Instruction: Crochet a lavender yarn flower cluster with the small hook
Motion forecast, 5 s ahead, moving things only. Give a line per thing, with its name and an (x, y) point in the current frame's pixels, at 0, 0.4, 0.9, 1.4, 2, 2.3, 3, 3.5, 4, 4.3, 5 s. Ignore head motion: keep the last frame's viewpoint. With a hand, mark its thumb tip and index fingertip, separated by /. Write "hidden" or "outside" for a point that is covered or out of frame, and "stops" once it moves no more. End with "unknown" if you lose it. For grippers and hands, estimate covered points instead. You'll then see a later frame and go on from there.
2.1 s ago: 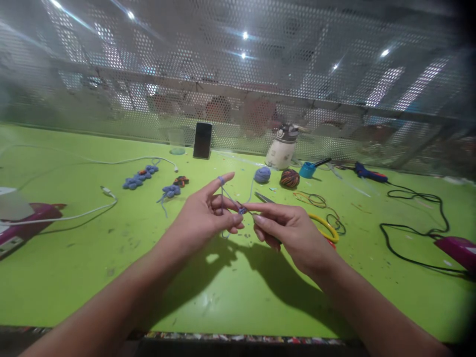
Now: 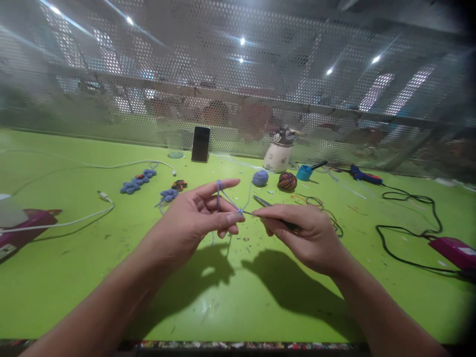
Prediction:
small crochet hook with dark green handle: (269, 219) (270, 222) (260, 227) (262, 222) stops
left hand: (247, 218)/(240, 181) (249, 219)/(239, 181) (249, 218)/(243, 191) (244, 216)/(240, 188) (240, 218)/(240, 193) (242, 219)/(240, 192) (237, 218)/(239, 192) (238, 220)/(241, 194) (238, 215)/(242, 194) (228, 220)/(240, 197) (233, 211)/(242, 200)
right hand: (269, 221)/(252, 218) (266, 224)/(249, 221) (252, 224)/(238, 200) (256, 221)/(241, 204) (254, 218)/(241, 203) (254, 218)/(241, 202) (256, 218)/(241, 204) (260, 222)/(241, 209) (258, 222)/(240, 209) stops

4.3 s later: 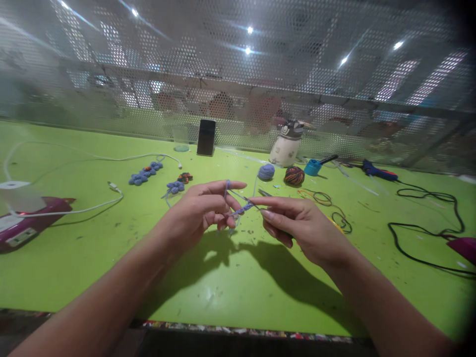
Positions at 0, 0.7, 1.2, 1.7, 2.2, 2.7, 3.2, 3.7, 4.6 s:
lavender crochet piece with working yarn: (245, 208) (244, 209) (247, 208) (245, 208) (248, 207) (242, 204) (241, 201) stops
left hand: (233, 210)/(246, 189) (238, 201)/(248, 191) (250, 209)/(247, 187) (245, 209)/(245, 189) (250, 212)/(246, 182) (244, 208)/(240, 177) (246, 205)/(228, 164) (245, 203)/(227, 161) (245, 201)/(230, 159)

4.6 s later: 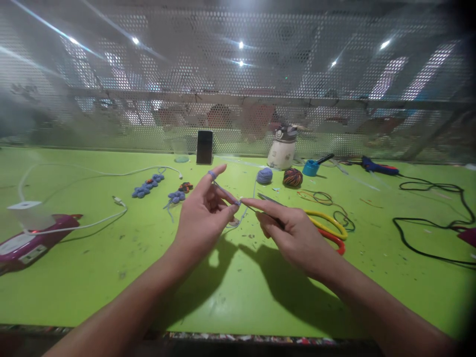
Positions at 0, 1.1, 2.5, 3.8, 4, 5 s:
lavender crochet piece with working yarn: (237, 203) (243, 203) (246, 208) (244, 207) stops
left hand: (241, 205)/(225, 166) (227, 192)/(220, 180) (247, 213)/(225, 164) (244, 208)/(230, 178) (243, 208)/(229, 179) (241, 208)/(234, 182)
right hand: (263, 221)/(240, 204) (262, 215)/(250, 201) (260, 214)/(245, 203) (257, 210)/(245, 197) (255, 212)/(243, 199) (265, 219)/(245, 207)

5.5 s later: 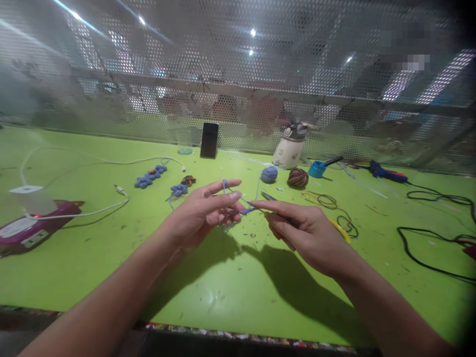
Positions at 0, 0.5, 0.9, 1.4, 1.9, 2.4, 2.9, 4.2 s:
left hand: (244, 196)/(241, 183) (248, 215)/(239, 183) (250, 214)/(240, 183) (250, 216)/(242, 183) (253, 218)/(244, 184) (243, 211)/(248, 177) (255, 210)/(237, 178) (247, 209)/(249, 192)
right hand: (270, 219)/(249, 206) (270, 220)/(250, 207) (273, 222)/(250, 211) (274, 228)/(246, 218) (275, 228)/(246, 218) (263, 225)/(246, 213) (255, 213)/(247, 206) (263, 214)/(251, 202)

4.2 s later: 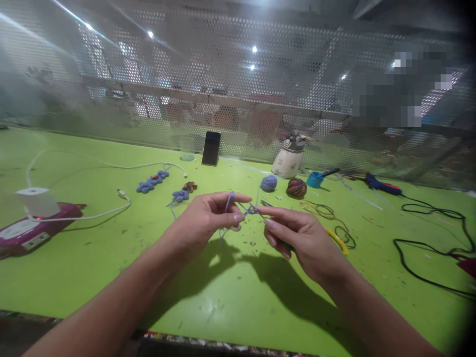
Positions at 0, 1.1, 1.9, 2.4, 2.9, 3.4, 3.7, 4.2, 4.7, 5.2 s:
lavender crochet piece with working yarn: (251, 211) (247, 215) (249, 218) stops
left hand: (249, 218)/(251, 201) (247, 213)/(251, 199) (249, 222)/(251, 206) (252, 222)/(251, 211) (248, 223)/(253, 207) (248, 219)/(251, 207) (248, 223)/(255, 207) (250, 224)/(238, 216) (249, 223)/(228, 178) (255, 224)/(239, 185)
right hand: (264, 223)/(253, 210) (264, 229)/(250, 217) (259, 229)/(247, 220) (257, 231)/(245, 222) (258, 227)/(247, 217) (258, 224)/(248, 214) (256, 225)/(246, 217) (258, 223)/(248, 209) (259, 225)/(246, 215) (258, 225)/(247, 215)

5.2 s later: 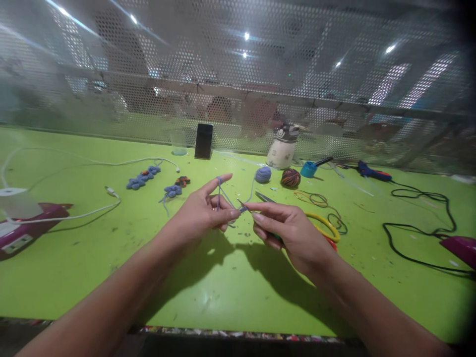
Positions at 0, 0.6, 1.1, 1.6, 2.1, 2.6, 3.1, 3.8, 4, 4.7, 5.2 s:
small crochet hook with dark green handle: (260, 222) (258, 223) (254, 215) (262, 212) (271, 209) (265, 212) (260, 216) (261, 217) (260, 222) (264, 218) (265, 215)
left hand: (247, 215)/(231, 176) (246, 219)/(231, 174) (246, 208)/(233, 170) (250, 207)/(234, 175) (246, 206)/(232, 173) (243, 204)/(237, 178) (244, 205)/(240, 185) (249, 216)/(251, 195) (244, 217)/(263, 208) (250, 210)/(249, 186) (241, 206)/(239, 178)
right hand: (251, 215)/(240, 206) (249, 221)/(237, 212) (249, 208)/(245, 205) (258, 210)/(248, 194) (270, 211)/(256, 206) (262, 216)/(252, 212) (253, 210)/(242, 197) (253, 218)/(241, 208) (250, 212)/(240, 204) (257, 209)/(246, 193) (258, 211)/(248, 195)

